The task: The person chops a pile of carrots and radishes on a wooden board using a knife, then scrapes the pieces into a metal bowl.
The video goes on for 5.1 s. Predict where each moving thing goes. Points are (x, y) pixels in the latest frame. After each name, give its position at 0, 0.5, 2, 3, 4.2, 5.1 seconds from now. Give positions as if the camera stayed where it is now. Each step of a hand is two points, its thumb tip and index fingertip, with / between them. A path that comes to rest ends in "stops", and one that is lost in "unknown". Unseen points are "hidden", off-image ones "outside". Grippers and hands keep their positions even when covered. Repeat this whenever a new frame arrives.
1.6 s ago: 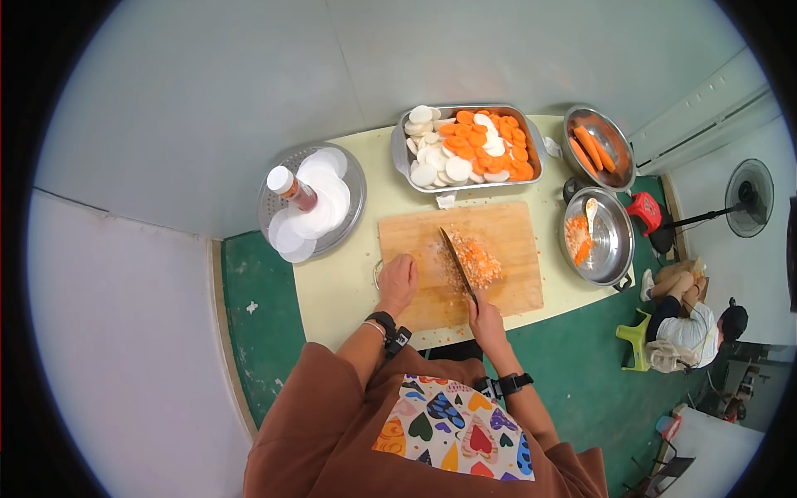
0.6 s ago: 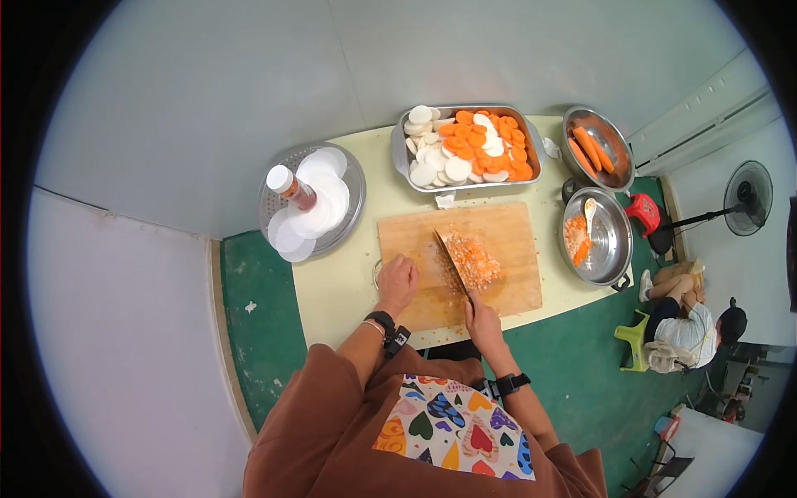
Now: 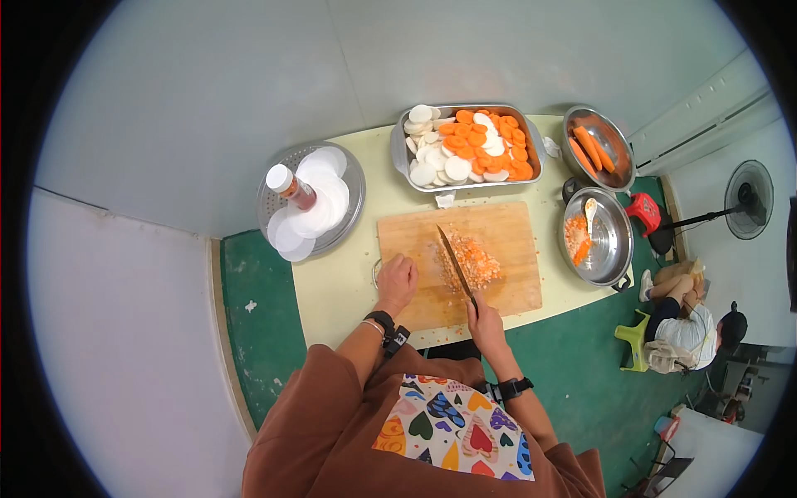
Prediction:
kitchen knife: (457, 265) (455, 269) (464, 264) (467, 263) stops

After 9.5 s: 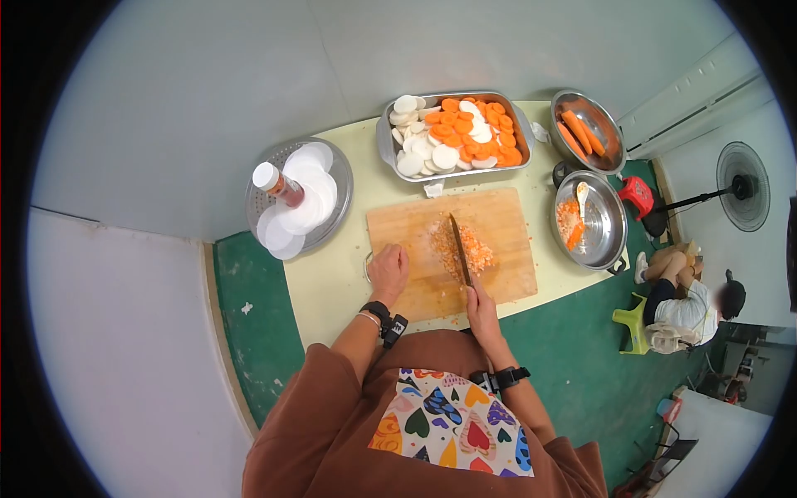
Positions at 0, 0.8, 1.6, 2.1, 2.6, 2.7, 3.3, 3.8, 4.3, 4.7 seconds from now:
kitchen knife: (461, 253) (463, 250) (458, 255) (461, 252) (469, 250) (489, 250) (459, 249) (456, 246) (459, 245) (499, 256)
left hand: (404, 250)/(399, 256) (403, 250)/(399, 256) (404, 250)/(399, 256) (403, 250)/(399, 256) (404, 250)/(399, 257) (404, 251)/(400, 257) (404, 250)/(400, 256) (404, 250)/(400, 257) (404, 251)/(400, 256) (418, 265)/(412, 272)
right hand: (471, 288)/(474, 270) (469, 288)/(470, 272) (465, 291)/(468, 275) (467, 292)/(470, 276) (475, 292)/(476, 278) (487, 292)/(488, 278) (468, 286)/(470, 272) (464, 286)/(465, 271) (468, 286)/(468, 271) (494, 297)/(497, 283)

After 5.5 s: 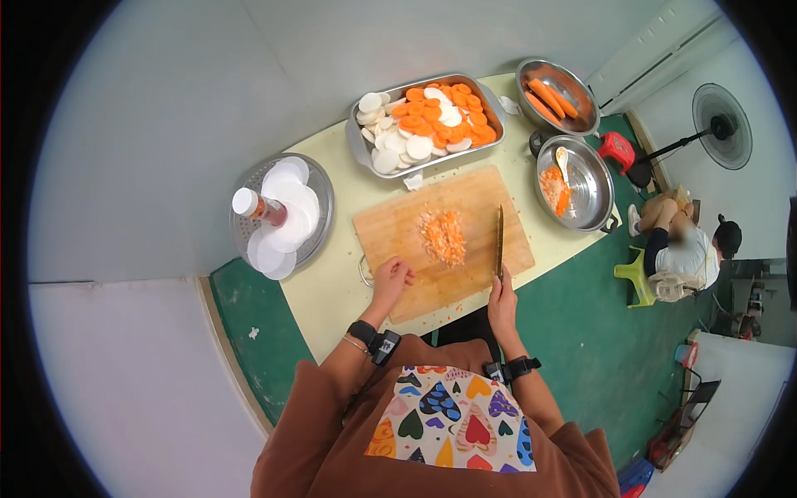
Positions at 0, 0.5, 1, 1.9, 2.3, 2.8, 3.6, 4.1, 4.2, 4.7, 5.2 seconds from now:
kitchen knife: (501, 244) (478, 224) (458, 210) (448, 227) (446, 228) (442, 228) (441, 229) (443, 230) (440, 229) (441, 228) (446, 210)
left hand: (408, 262)/(412, 270) (402, 263)/(404, 270) (381, 274)/(383, 277) (400, 282)/(391, 274) stops
right hand: (496, 279)/(502, 262) (479, 265)/(484, 250) (485, 237)/(481, 220) (492, 228)/(476, 220) (485, 230)/(469, 224) (484, 223)/(471, 219) (483, 225)/(472, 221) (483, 227)/(471, 223) (483, 227)/(471, 223) (482, 224)/(471, 219) (487, 216)/(475, 210)

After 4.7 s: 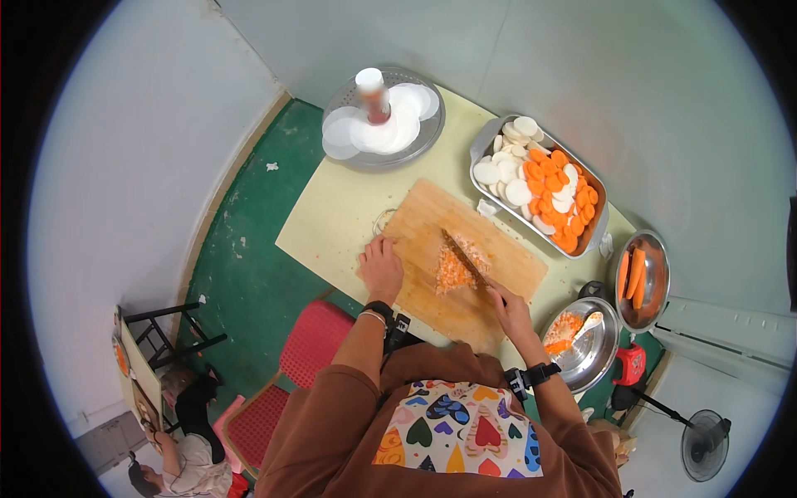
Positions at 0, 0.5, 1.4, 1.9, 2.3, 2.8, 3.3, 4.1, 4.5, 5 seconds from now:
kitchen knife: (464, 259) (483, 252) (458, 259) (457, 264) (459, 266) (505, 253) (471, 246) (455, 259) (464, 268) (465, 266)
right hand: (492, 291)/(489, 279) (501, 291)/(499, 278) (486, 291)/(484, 280) (486, 295)/(483, 284) (484, 296)/(481, 285) (519, 290)/(519, 276) (497, 276)/(496, 263) (487, 287)/(483, 271) (487, 306)/(484, 288) (490, 300)/(486, 287)

